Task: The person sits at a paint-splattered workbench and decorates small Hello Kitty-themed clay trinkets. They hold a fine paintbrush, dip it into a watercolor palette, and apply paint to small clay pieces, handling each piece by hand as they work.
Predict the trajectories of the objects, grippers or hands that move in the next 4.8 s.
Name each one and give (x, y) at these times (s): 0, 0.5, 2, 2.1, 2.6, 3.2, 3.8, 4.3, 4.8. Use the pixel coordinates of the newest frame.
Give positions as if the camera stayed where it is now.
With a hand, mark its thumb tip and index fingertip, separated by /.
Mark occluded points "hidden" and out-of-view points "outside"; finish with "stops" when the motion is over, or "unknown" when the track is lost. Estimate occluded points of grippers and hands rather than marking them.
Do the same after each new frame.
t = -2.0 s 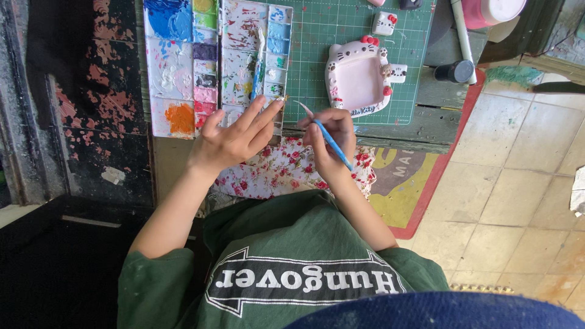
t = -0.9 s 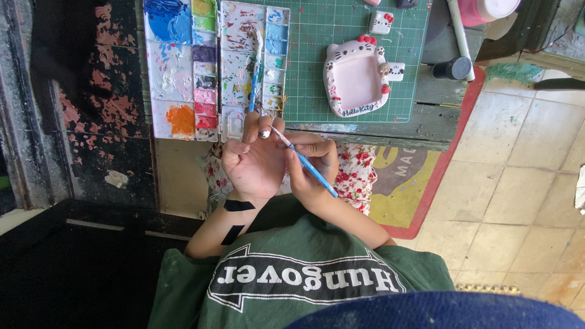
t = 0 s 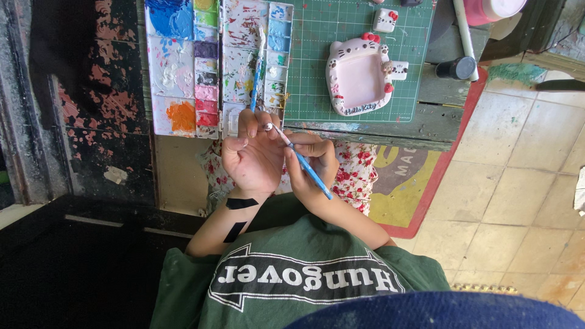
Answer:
fine blue-handled paintbrush: (303, 163) (304, 165) (307, 158) (307, 158) (309, 105) (308, 119) (331, 141) (286, 182) (297, 180)
tiny white clay charm: (268, 127) (271, 125) (262, 131) (262, 132) (256, 124) (248, 114) (206, 151) (240, 180) (265, 178)
left hand: (242, 138)/(250, 135) (245, 138)/(253, 135) (232, 136)/(245, 129) (231, 137)/(245, 130) (244, 135)/(238, 122) (250, 128)/(244, 118) (201, 156)/(207, 147) (204, 180)/(220, 186) (241, 191)/(248, 187)
right hand: (288, 148)/(302, 149) (288, 149)/(303, 152) (292, 146)/(303, 145) (291, 148)/(302, 147) (298, 95)/(304, 94) (297, 104)/(305, 103) (316, 129)/(312, 128) (273, 179)/(279, 176) (273, 183)/(290, 176)

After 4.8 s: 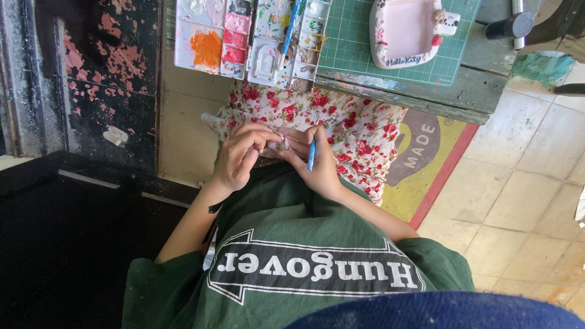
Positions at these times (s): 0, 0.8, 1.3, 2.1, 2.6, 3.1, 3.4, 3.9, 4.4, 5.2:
fine blue-handled paintbrush: (314, 148) (309, 132) (316, 140) (325, 145) (310, 147) (358, 152) (380, 123) (348, 99) (347, 95) (352, 99)
tiny white clay charm: (282, 141) (268, 129) (259, 123) (279, 144) (267, 129) (255, 115) (269, 105) (290, 87) (296, 89) (302, 96)
left hand: (257, 148)/(262, 148) (255, 135)/(266, 139) (212, 110)/(240, 121) (271, 144)/(285, 139) (286, 170)/(277, 154) (242, 113)/(249, 110) (261, 105)/(264, 99) (275, 86)/(284, 80) (286, 90)/(289, 85) (291, 98)/(295, 90)
right hand: (287, 149)/(307, 143) (288, 126)/(307, 129) (297, 142)/(311, 134) (300, 144)/(319, 143) (298, 144)/(305, 133) (334, 126)/(356, 138) (349, 105)/(373, 118) (310, 93)/(336, 95) (303, 92)/(338, 93) (303, 102)/(342, 101)

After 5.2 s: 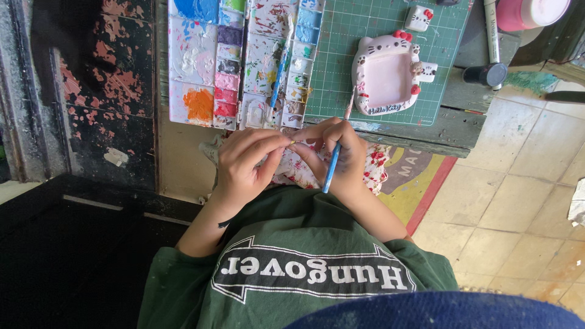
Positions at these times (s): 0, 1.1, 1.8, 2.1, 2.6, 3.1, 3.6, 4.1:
fine blue-handled paintbrush: (339, 143) (346, 163) (327, 172) (333, 180) (347, 179) (359, 174) (372, 177) (351, 155)
left hand: (282, 145)/(285, 139) (271, 150)/(265, 153) (242, 157)/(236, 151) (235, 158)/(228, 153) (225, 151)/(227, 150) (217, 148)/(210, 148) (241, 142)/(240, 140) (252, 155)/(241, 154)
right hand: (293, 145)/(329, 146) (312, 162)/(338, 163) (315, 170)/(322, 167) (328, 178)/(329, 175) (342, 179)/(339, 173) (342, 171)/(355, 174) (340, 167)/(364, 175) (327, 151)/(347, 153)

